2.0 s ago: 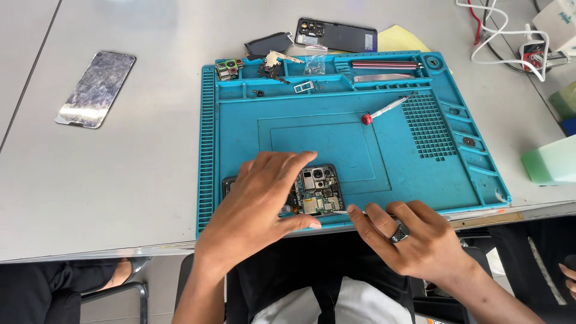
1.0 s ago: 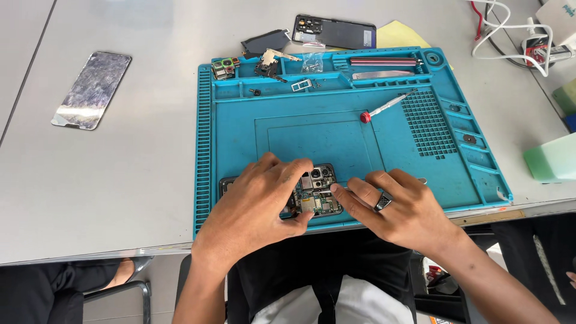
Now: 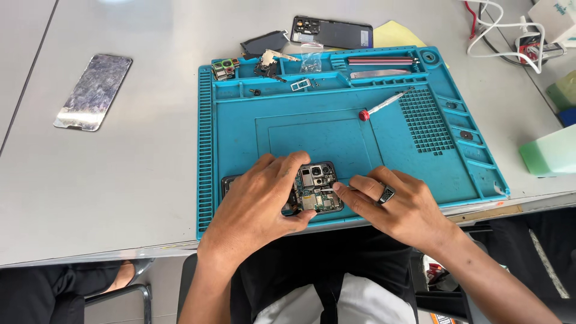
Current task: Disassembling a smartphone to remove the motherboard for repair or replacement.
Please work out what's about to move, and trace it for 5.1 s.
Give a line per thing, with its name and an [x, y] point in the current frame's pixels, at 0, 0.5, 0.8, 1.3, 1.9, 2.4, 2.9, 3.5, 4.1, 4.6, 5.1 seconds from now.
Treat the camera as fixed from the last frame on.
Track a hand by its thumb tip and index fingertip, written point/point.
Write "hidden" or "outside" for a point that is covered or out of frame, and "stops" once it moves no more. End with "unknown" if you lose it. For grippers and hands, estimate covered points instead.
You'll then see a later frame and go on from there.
metal tweezers: [351, 188] [373, 169] [378, 155] [378, 152] [316, 135] [292, 118] [304, 132] [292, 139] [296, 136] [296, 134] [338, 127]
phone motherboard: [318, 189] [318, 189] [318, 189] [318, 189] [318, 189] [318, 189] [312, 201] [321, 197] [324, 197] stops
opened phone chassis: [282, 192] [282, 192] [282, 192] [282, 192] [282, 192] [282, 192] [284, 196] [286, 198] stops
left hand: [308, 217]/[304, 164] [309, 216]/[304, 165] [310, 215]/[307, 165] [306, 213]/[305, 173] [305, 232]/[291, 166] [300, 230]/[277, 164] [293, 228]/[272, 174] [293, 228]/[274, 178] [295, 229]/[278, 177] [295, 228]/[280, 176] [295, 228]/[282, 174]
right hand: [351, 188]/[339, 186] [383, 163]/[360, 167] [361, 155]/[350, 161] [356, 153]/[352, 162] [306, 140]/[308, 154] [286, 138]/[291, 152] [305, 152]/[296, 157] [278, 150]/[302, 160] [318, 137]/[293, 162] [318, 128]/[295, 162] [313, 141]/[314, 153]

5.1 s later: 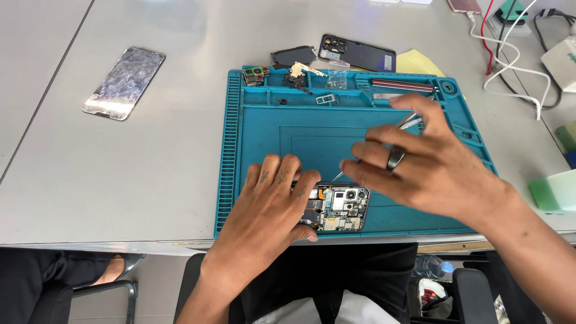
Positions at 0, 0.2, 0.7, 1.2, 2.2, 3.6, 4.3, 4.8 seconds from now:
metal tweezers: [376, 144] [378, 144] [345, 135] [331, 142] [317, 147] [376, 177] [371, 186] [390, 190]
left hand: [312, 238]/[309, 183] [313, 237]/[311, 184] [313, 237]/[310, 180] [315, 241]/[315, 174] [318, 240]/[311, 216] [330, 239]/[334, 191] [332, 235]/[329, 196] [331, 234]/[332, 196]
right hand: [350, 155]/[350, 167] [350, 165]/[346, 178] [331, 159]/[330, 175] [351, 153]/[322, 171] [323, 163]/[320, 181] [374, 199]/[382, 184] [372, 201]/[377, 195] [374, 200]/[363, 178]

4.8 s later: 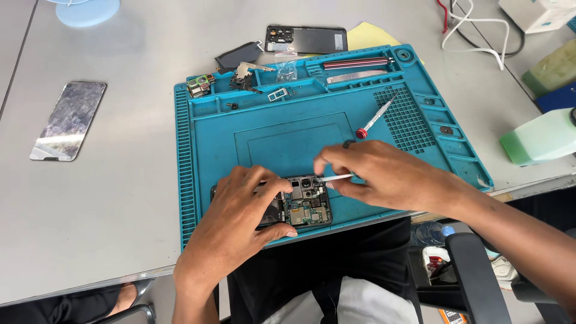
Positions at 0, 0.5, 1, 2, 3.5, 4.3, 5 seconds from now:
metal tweezers: [347, 176] [350, 207] [352, 218] [366, 234] [330, 184] [352, 166] [336, 71]
small black camera module: hidden hidden hidden hidden [310, 183] [331, 177] [324, 139]
left hand: [296, 233]/[289, 194] [297, 228]/[290, 193] [297, 226]/[291, 192] [289, 233]/[282, 178] [295, 229]/[283, 164] stops
right hand: [332, 190]/[318, 170] [341, 205]/[322, 183] [358, 208]/[328, 196] [376, 208]/[328, 199] [337, 179]/[324, 183] [341, 169]/[333, 172] [320, 81]/[320, 79]

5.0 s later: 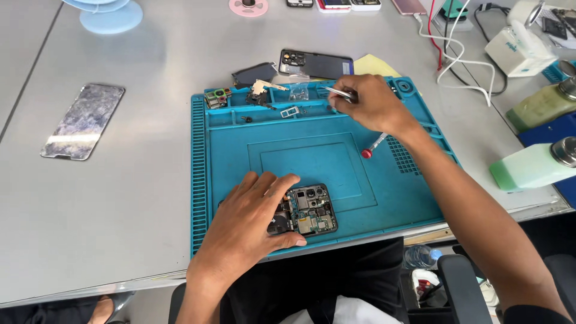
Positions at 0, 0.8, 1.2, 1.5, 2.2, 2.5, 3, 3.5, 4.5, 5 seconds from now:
metal tweezers: [347, 95] [356, 124] [348, 197] [353, 195] [351, 203] [346, 220] [345, 227] [341, 228] [364, 237] [365, 209]
phone motherboard: [313, 210] [313, 210] [313, 210] [313, 210] [313, 210] [313, 210] [313, 210] [313, 210] [313, 205] [310, 194]
small black camera module: [337, 153] [331, 117] stops
left hand: [306, 242]/[298, 180] [306, 243]/[295, 188] [304, 255]/[290, 191] [297, 253]/[287, 194] [272, 226]/[274, 202] [265, 223]/[267, 200] [279, 234]/[275, 197] [291, 238]/[290, 196] [305, 217]/[305, 173] [314, 224]/[298, 156]
right hand: [332, 103]/[331, 102] [342, 133]/[342, 125] [347, 210]/[327, 192] [361, 192]/[333, 196] [346, 204]/[322, 202] [343, 219]/[318, 214] [362, 222]/[322, 219] [346, 225]/[318, 219] [333, 217]/[343, 207] [331, 194]/[334, 185]

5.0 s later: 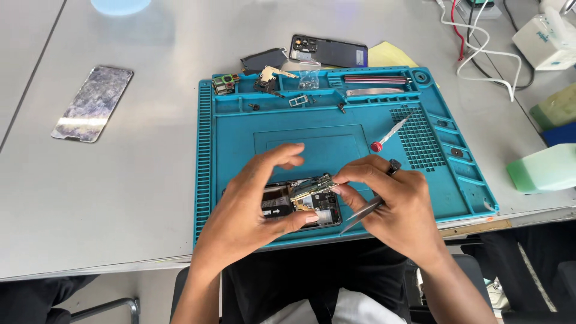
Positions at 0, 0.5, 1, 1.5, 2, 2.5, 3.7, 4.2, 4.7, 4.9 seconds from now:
metal tweezers: [369, 205] [402, 188] [399, 173] [389, 172] [369, 166] [370, 173] [387, 173] stops
phone motherboard: [313, 187] [309, 197] [318, 212] [313, 211] [228, 177] [299, 180] [378, 182] [364, 182] [356, 188] [325, 178]
opened phone chassis: [284, 206] [284, 206] [284, 206] [284, 206] [284, 206] [284, 206] [286, 207] [289, 207] [302, 177] [304, 176]
left hand: [315, 218]/[301, 148] [264, 218]/[277, 137] [316, 246]/[300, 181] [316, 246]/[298, 183] [167, 231]/[268, 178] [241, 193]/[341, 191] [307, 241]/[290, 172] [307, 236]/[294, 179] [329, 197]/[270, 165] [337, 210]/[272, 161]
right hand: [335, 188]/[338, 179] [342, 188]/[351, 186] [355, 200]/[362, 193] [350, 200]/[355, 194] [367, 175]/[363, 160] [359, 212]/[376, 180] [399, 199]/[419, 174] [380, 201]/[403, 181] [380, 198]/[424, 193] [356, 192]/[382, 189]

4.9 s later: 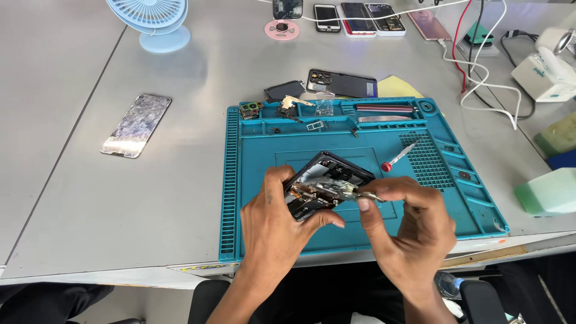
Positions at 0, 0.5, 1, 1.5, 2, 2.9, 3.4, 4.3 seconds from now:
phone motherboard: [337, 190] [335, 184] [340, 187] [343, 191] [345, 194] [348, 204] [349, 207] [345, 201]
opened phone chassis: [317, 190] [318, 186] [320, 192] [323, 199] [322, 201] [323, 209] [324, 211] [321, 207]
left hand: [347, 219]/[289, 175] [335, 212]/[298, 175] [311, 200]/[310, 182] [310, 205]/[311, 188] [314, 207]/[313, 195] [312, 207]/[313, 201] [313, 206]/[312, 204] [317, 217]/[313, 200]
right hand: [364, 201]/[386, 197] [356, 193]/[373, 186] [361, 193]/[381, 186] [357, 198]/[382, 188] [359, 201]/[386, 193] [358, 216]/[393, 210] [356, 221]/[394, 217] [358, 214]/[391, 212]

